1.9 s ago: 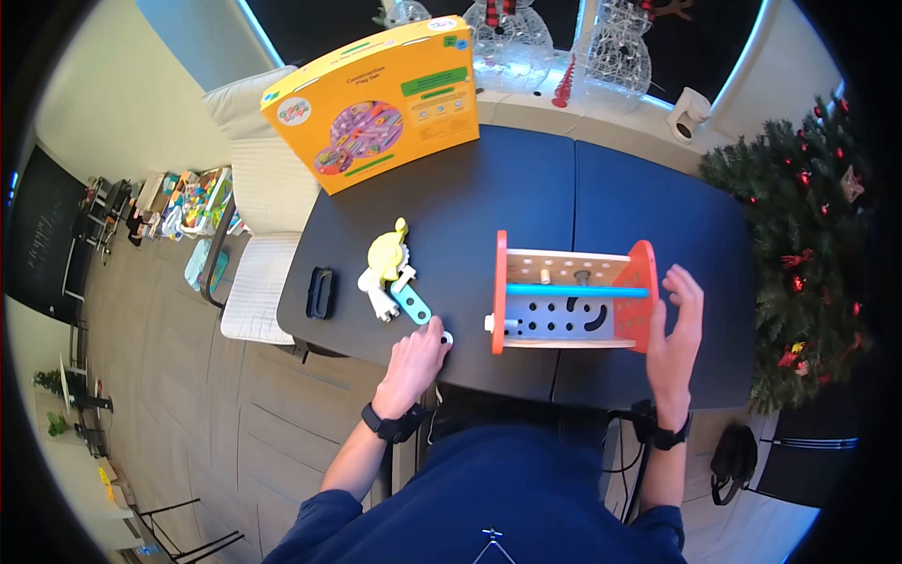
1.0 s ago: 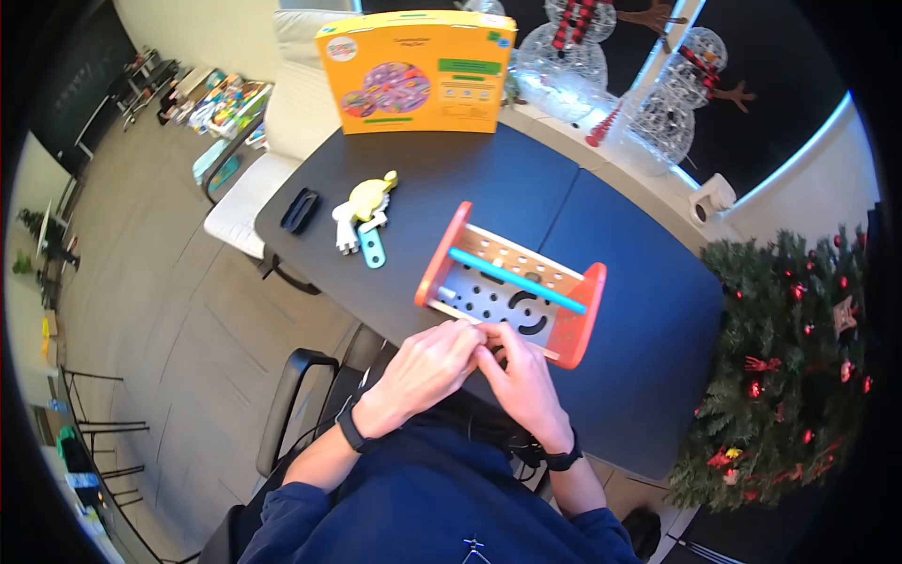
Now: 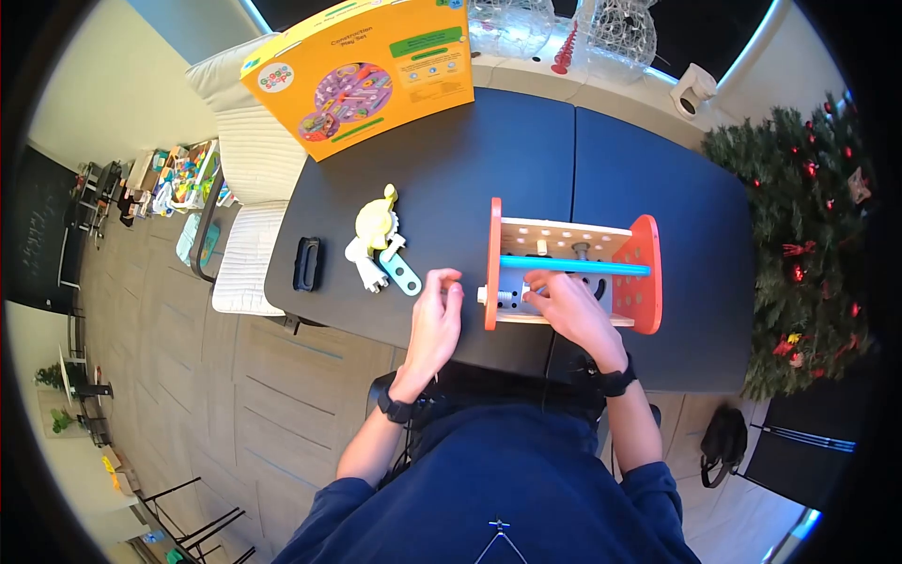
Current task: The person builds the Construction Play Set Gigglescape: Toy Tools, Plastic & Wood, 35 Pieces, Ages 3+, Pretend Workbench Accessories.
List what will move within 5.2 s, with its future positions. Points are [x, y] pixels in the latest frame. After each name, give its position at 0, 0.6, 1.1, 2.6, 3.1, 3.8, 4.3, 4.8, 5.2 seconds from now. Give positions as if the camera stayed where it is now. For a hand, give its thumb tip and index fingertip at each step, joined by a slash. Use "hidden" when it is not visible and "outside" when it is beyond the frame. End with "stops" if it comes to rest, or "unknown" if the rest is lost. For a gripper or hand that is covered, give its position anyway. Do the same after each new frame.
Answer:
left hand: [458, 286]/[458, 277] [469, 284]/[475, 292] [461, 289]/[465, 288] [460, 281]/[463, 282] [468, 297]/[469, 292] [469, 305]/[471, 294] [471, 296]/[475, 293] stops
right hand: [529, 293]/[533, 282] [506, 297]/[514, 291] [500, 301]/[502, 290] [501, 295]/[503, 290] stops

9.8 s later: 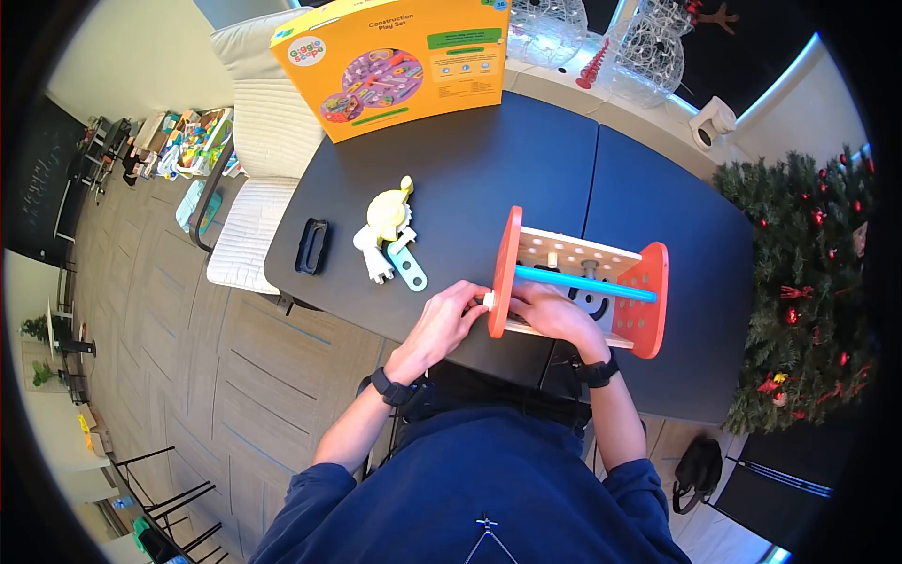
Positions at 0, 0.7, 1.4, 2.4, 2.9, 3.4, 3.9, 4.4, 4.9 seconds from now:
wooden toy workbench with red ends: [578, 285] [586, 295] [598, 285] [566, 272] [566, 267] [566, 267] [566, 267] [563, 264] [562, 261]
white toy nut: hidden [507, 304] [512, 269] hidden hidden hidden hidden hidden hidden
white toy bolt: [489, 299] [490, 300] [523, 274] [490, 221] stops
white toy bolt: [404, 238] [404, 238] [404, 238] hidden hidden [435, 224] [640, 293] [652, 301] [648, 303]
left hand: [482, 308]/[487, 290] [477, 296]/[483, 278] [484, 243]/[498, 236] [439, 257]/[441, 238] [409, 246]/[409, 234] [432, 227]/[427, 213] [632, 296]/[632, 256] [641, 300]/[658, 257] [637, 305]/[657, 254]
right hand: [507, 300]/[506, 301] [629, 324]/[620, 321] [696, 297]/[669, 274] [651, 306]/[643, 281] [649, 302]/[643, 279] [651, 304]/[648, 281] [671, 308]/[661, 289] [663, 309]/[658, 296] [650, 290]/[658, 276]

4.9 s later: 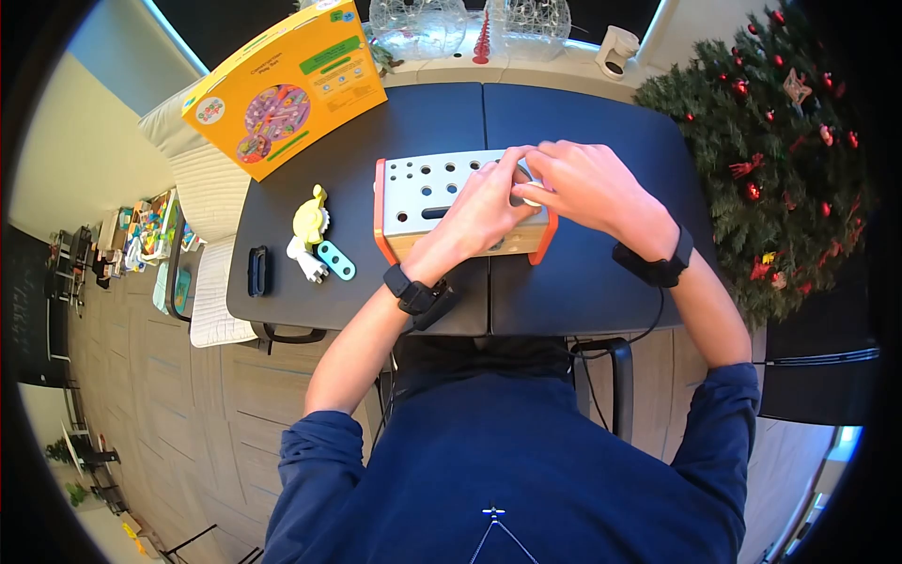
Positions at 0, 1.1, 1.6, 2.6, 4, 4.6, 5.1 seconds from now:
left hand: [534, 208]/[533, 154] [535, 209]/[525, 137] stops
right hand: [531, 184]/[538, 170] [539, 195]/[554, 185] [532, 190]/[539, 178] [523, 197]/[533, 192] [528, 190]/[534, 180] [536, 196]/[541, 191] [534, 197]/[548, 194]

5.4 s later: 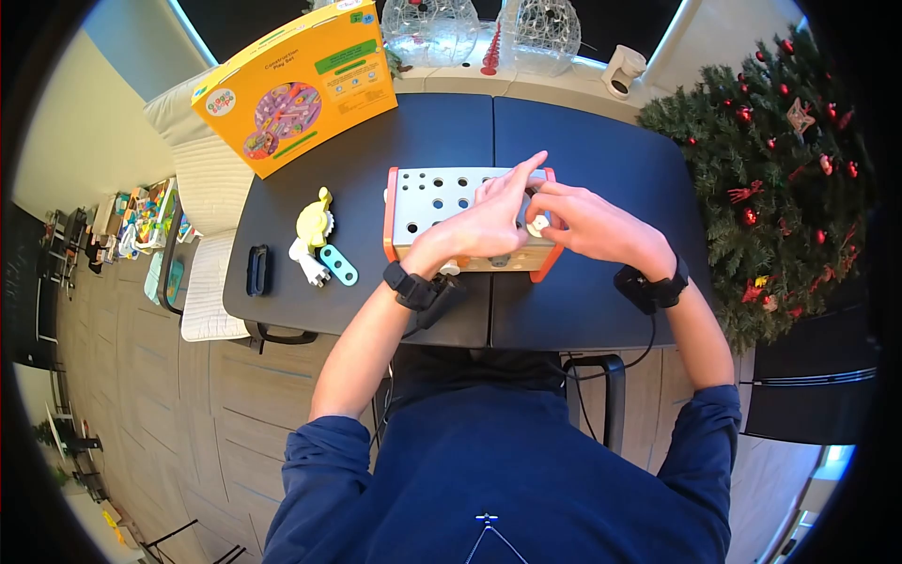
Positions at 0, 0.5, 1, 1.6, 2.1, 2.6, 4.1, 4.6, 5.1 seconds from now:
yellow and white toy circular saw: [311, 231] [311, 231] [311, 231] [311, 231] [310, 227] [315, 224] [402, 180] stops
left hand: [528, 237]/[542, 154] [523, 233]/[540, 152] [540, 246]/[544, 159] [539, 246]/[553, 166] [312, 238]/[290, 220] [323, 244]/[294, 241] [414, 171]/[412, 139] [355, 196]/[372, 142] [324, 272]/[334, 254]
right hand: [540, 230]/[541, 219] [542, 228]/[544, 221] [541, 224]/[553, 223] [542, 224]/[553, 231] [526, 222]/[552, 219] [527, 222]/[552, 220] [456, 167]/[414, 139] [462, 177]/[418, 140] [476, 194]/[458, 168]

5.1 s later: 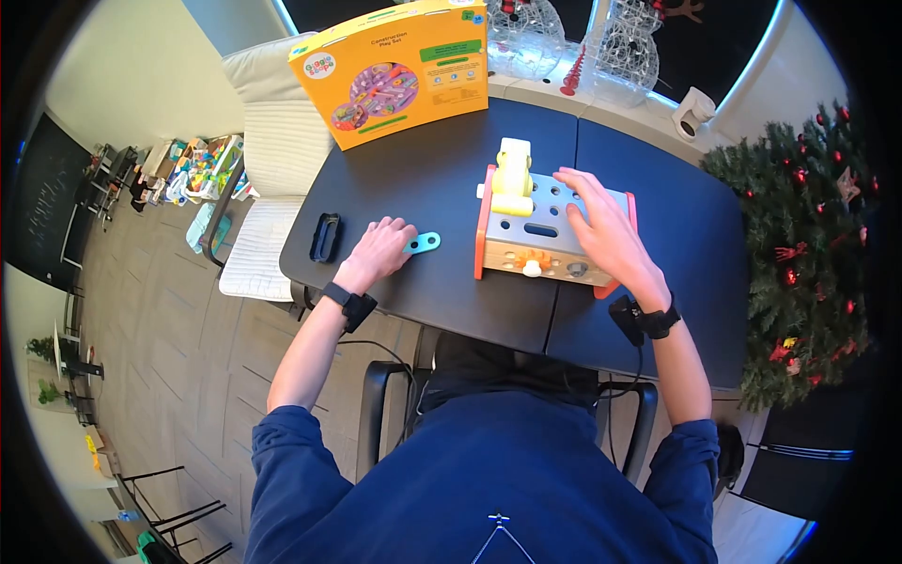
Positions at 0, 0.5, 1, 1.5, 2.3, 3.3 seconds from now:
yellow and white toy circular saw: [512, 178] [512, 178] [512, 178] [512, 178] [512, 200] [511, 177]
teal three-hole strip: [421, 243] [495, 220] [508, 226] [506, 222] [526, 224] [509, 224]
left hand: [397, 252]/[410, 237] [477, 230]/[483, 200] [492, 238]/[496, 212] [485, 161]/[494, 142] [517, 175]/[528, 164] [345, 232]/[313, 204]
right hand: [574, 206]/[561, 179] [529, 248]/[538, 211] [523, 245]/[538, 223] [525, 245]/[534, 221] [530, 242]/[539, 218] [587, 250]/[587, 222]

